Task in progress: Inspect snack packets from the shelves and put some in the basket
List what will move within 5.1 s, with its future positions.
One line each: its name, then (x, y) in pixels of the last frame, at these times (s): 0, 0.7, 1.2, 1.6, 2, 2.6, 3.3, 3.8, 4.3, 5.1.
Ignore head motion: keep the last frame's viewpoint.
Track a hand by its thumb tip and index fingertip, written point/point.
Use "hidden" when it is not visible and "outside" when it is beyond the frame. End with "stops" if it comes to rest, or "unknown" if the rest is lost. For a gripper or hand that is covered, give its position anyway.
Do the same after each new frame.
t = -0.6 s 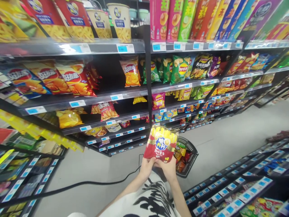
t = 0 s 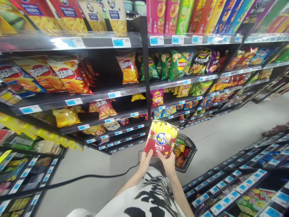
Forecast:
red and yellow potato sticks packet: (161, 139) (155, 137) (166, 146) stops
left hand: (152, 149)/(155, 146) (154, 150)/(149, 140) (157, 161)/(160, 150) (157, 162)/(160, 149) (158, 162)/(162, 150) (158, 162)/(161, 149) (157, 162)/(160, 149) (157, 162)/(159, 147) (156, 162)/(158, 149) (157, 161)/(160, 151)
right hand: (158, 152)/(161, 147) (163, 150)/(162, 146) (169, 151)/(170, 143) stops

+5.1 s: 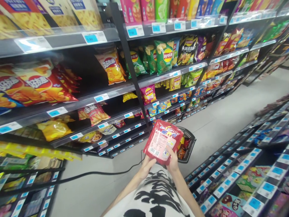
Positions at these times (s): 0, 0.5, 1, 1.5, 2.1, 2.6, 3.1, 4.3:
red and yellow potato sticks packet: (163, 142) (164, 141) (163, 140) (162, 153) (162, 144) stops
left hand: (155, 159)/(158, 147) (154, 156)/(153, 141) (151, 148)/(151, 141) unknown
right hand: (166, 146)/(168, 138) (167, 145)/(169, 138) (172, 145)/(167, 138) (163, 150)/(162, 144) (164, 143)/(167, 140) (163, 144)/(167, 140) (167, 143)/(167, 140) (173, 142)/(168, 139)

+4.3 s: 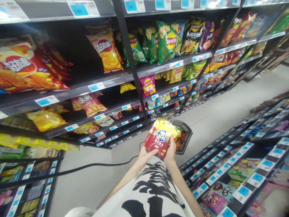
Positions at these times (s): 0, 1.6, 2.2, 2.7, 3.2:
red and yellow potato sticks packet: (162, 138) (155, 135) (162, 140) (164, 139) (165, 141)
left hand: (159, 149)/(156, 141) (156, 145)/(153, 140) (157, 155)/(164, 150) (156, 154)/(169, 153) (158, 155)/(163, 150)
right hand: (172, 135)/(167, 133) (165, 136)/(169, 136) (172, 139)/(159, 136) unknown

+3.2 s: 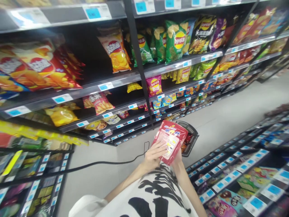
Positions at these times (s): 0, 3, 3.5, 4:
left hand: (163, 155)/(168, 151) (120, 116)/(119, 116) (120, 120)/(120, 118) (129, 120)/(128, 119)
right hand: (176, 139)/(165, 139) (142, 143)/(144, 143) stops

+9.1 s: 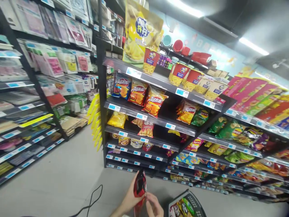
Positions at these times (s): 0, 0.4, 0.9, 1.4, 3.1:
red snack bag with white lettering: (140, 192) (140, 194) (137, 214) (136, 208) (135, 210)
left hand: (143, 195)/(139, 173) (136, 176)/(145, 181) (131, 186)/(148, 191) (129, 183)/(144, 187) (127, 185)/(142, 187)
right hand: (146, 202)/(147, 199) (156, 215)/(146, 212) outside outside outside

